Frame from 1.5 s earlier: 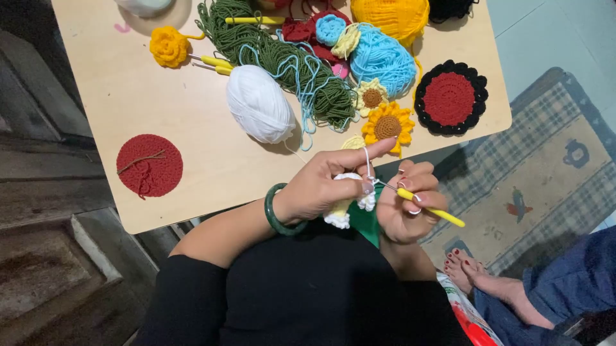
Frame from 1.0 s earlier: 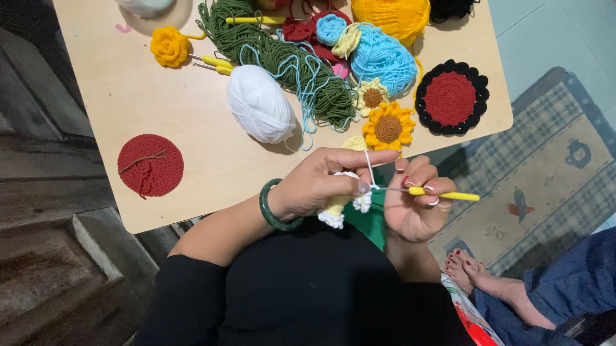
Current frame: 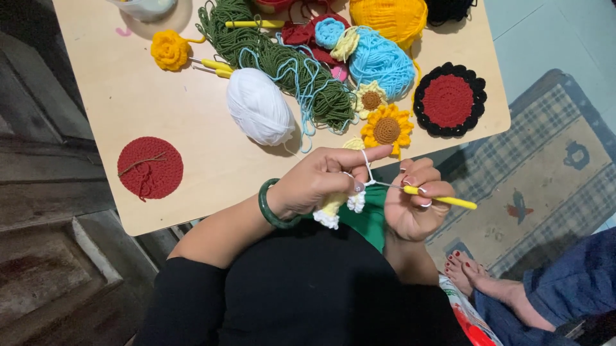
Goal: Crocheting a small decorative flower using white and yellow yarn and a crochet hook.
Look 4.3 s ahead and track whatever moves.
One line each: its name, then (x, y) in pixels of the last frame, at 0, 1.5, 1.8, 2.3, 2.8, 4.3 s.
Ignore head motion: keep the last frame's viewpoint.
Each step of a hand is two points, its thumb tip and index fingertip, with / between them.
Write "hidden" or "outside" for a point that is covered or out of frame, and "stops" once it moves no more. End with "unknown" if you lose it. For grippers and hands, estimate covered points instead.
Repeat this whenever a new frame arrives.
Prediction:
yellow-handled crochet hook: (429, 195) (411, 181) (423, 170) (437, 193) (423, 218) (436, 204)
white and yellow crochet flower: (338, 202) (364, 184) (359, 186) (349, 177) (347, 177) (351, 191)
left hand: (362, 187)/(387, 149) (377, 179)/(379, 127) (372, 180)/(373, 125) (358, 174)/(365, 129) (355, 173)/(366, 135) (363, 188)/(367, 115)
right hand: (424, 199)/(420, 197) (395, 183)/(392, 176) (414, 172)/(405, 167) (419, 198)/(407, 190) (398, 217)/(396, 200) (432, 220)/(417, 200)

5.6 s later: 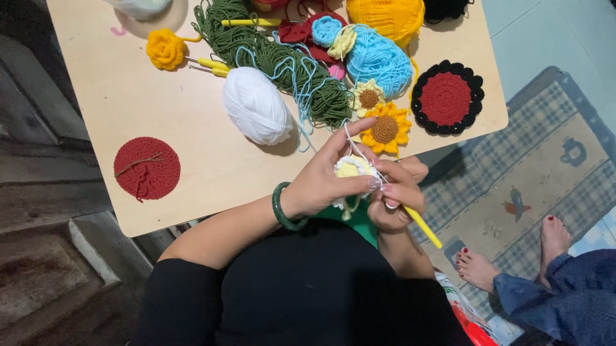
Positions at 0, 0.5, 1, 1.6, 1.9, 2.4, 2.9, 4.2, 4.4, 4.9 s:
yellow-handled crochet hook: (409, 210) (403, 212) (411, 185) (416, 182) (422, 187) (425, 183) (415, 184) (412, 193) (412, 194) (406, 182)
white and yellow crochet flower: (354, 174) (348, 171) (349, 172) (348, 175) (346, 177) (343, 182) (356, 175) (349, 181) (346, 182) (351, 185)
left hand: (377, 187)/(372, 118) (367, 179)/(357, 122) (364, 181)/(355, 113) (363, 187)/(363, 115) (355, 190)/(365, 126) (350, 192)/(383, 141) (373, 187)/(377, 121) (365, 192)/(370, 119) (359, 194)/(374, 126) (367, 199)/(384, 123)
right hand: (386, 207)/(383, 192) (386, 212)/(383, 197) (410, 184)/(396, 182) (414, 180)/(399, 180) (414, 190)/(395, 190) (415, 189)/(395, 194) (410, 181)/(395, 177) (406, 194)/(414, 194) (408, 194)/(415, 193) (410, 182)/(407, 181)

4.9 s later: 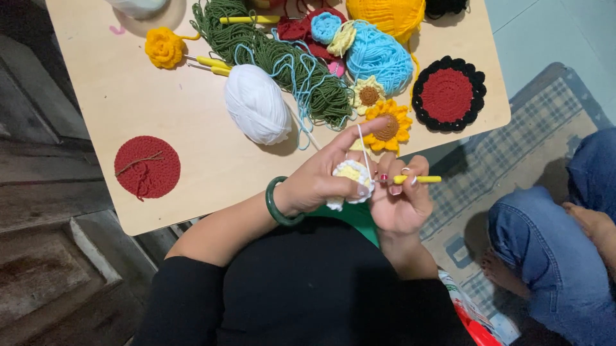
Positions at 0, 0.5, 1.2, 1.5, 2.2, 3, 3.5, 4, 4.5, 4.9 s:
yellow-handled crochet hook: (407, 180) (395, 204) (412, 188) (409, 181) (411, 186) (417, 183) (405, 173) (394, 166) (397, 167) (406, 157)
white and yellow crochet flower: (351, 183) (360, 179) (342, 179) (340, 180) (354, 181) (341, 174) (360, 178) (356, 170) (355, 165) (354, 165)
left hand: (367, 197)/(384, 120) (374, 185)/(375, 118) (352, 193)/(377, 119) (346, 191)/(383, 126) (368, 192)/(384, 113) (351, 183)/(383, 114) (376, 179)/(375, 114) (368, 160)/(356, 111) (369, 167)/(342, 101) (358, 162)/(347, 108)
right hand: (410, 180)/(407, 179) (377, 191)/(389, 199) (415, 193)/(408, 189) (419, 182)/(406, 180) (410, 192)/(406, 184) (424, 188)/(417, 182) (399, 176)/(399, 167) (381, 157)/(381, 155) (384, 160)/(385, 158) (403, 155)/(400, 148)

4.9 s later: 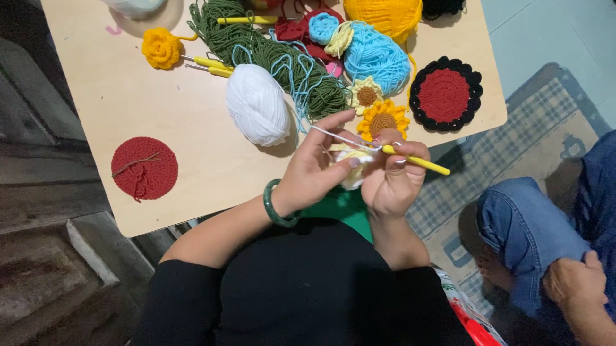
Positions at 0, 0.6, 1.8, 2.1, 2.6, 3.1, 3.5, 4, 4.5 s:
yellow-handled crochet hook: (405, 157) (394, 151) (396, 158) (395, 163) (405, 164) (401, 166) (399, 166) (409, 154) (411, 157)
white and yellow crochet flower: (353, 165) (351, 176) (346, 165) (348, 168) (353, 181) (350, 179) (356, 179) (341, 174) (341, 164)
left hand: (357, 162)/(346, 109) (340, 162)/(333, 131) (329, 148)/(348, 144) (355, 164)/(358, 130) (362, 169)/(357, 115) (351, 155)/(348, 107) (363, 167)/(344, 104) (349, 167)/(330, 94) (347, 158)/(323, 100)
right hand: (402, 155)/(399, 148) (388, 152)/(382, 146) (391, 158)/(384, 155) (385, 164)/(383, 159) (399, 164)/(394, 158) (392, 165)/(388, 159) (385, 163)/(386, 159) (403, 155)/(395, 152) (408, 159)/(401, 152)

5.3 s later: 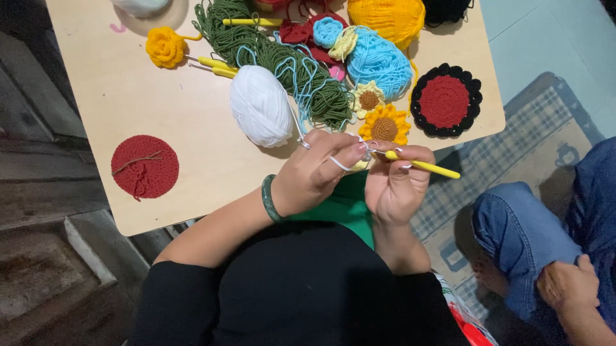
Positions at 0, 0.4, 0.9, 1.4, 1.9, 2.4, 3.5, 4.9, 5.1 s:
yellow-handled crochet hook: (411, 161) (411, 162) (414, 176) (401, 198) (389, 203) (395, 194) (424, 194) (416, 201) (411, 204)
white and yellow crochet flower: (358, 161) (339, 168) (326, 169) (329, 169) (332, 173) (348, 189) (338, 177) (349, 177) (348, 175)
left hand: (357, 162)/(365, 149) (344, 162)/(327, 107) (336, 164)/(322, 94) (335, 165)/(325, 106) (342, 165)/(327, 100) (361, 178)/(338, 93) (346, 171)/(358, 94) (369, 184)/(369, 112) (369, 179)/(364, 112)
right hand: (407, 162)/(399, 154) (406, 163)/(395, 159) (395, 177)/(386, 173) (376, 192)/(372, 183) (370, 197)/(370, 186) (383, 197)/(383, 191) (413, 200)/(403, 189) (404, 205)/(391, 193) (401, 209)/(390, 196)

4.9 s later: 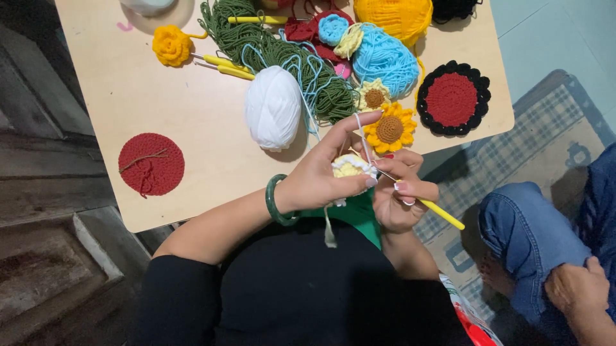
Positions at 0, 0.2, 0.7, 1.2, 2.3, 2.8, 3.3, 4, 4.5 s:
yellow-handled crochet hook: (421, 199) (416, 202) (408, 205) (412, 182) (426, 190) (426, 178) (415, 204) (417, 185) (423, 190)
left hand: (373, 182)/(374, 108) (373, 177)/(368, 108) (371, 171)/(364, 103) (371, 172)/(361, 91) (357, 187)/(376, 114) (354, 188)/(380, 122) (368, 182)/(378, 111) (376, 182)/(367, 109) (369, 181)/(363, 103)
right hand: (409, 203)/(396, 191) (405, 207)/(395, 194) (398, 210)/(390, 195) (411, 185)/(401, 178) (416, 196)/(400, 188) (422, 183)/(402, 183) (400, 204)/(389, 191) (414, 189)/(406, 183) (415, 193)/(407, 187)

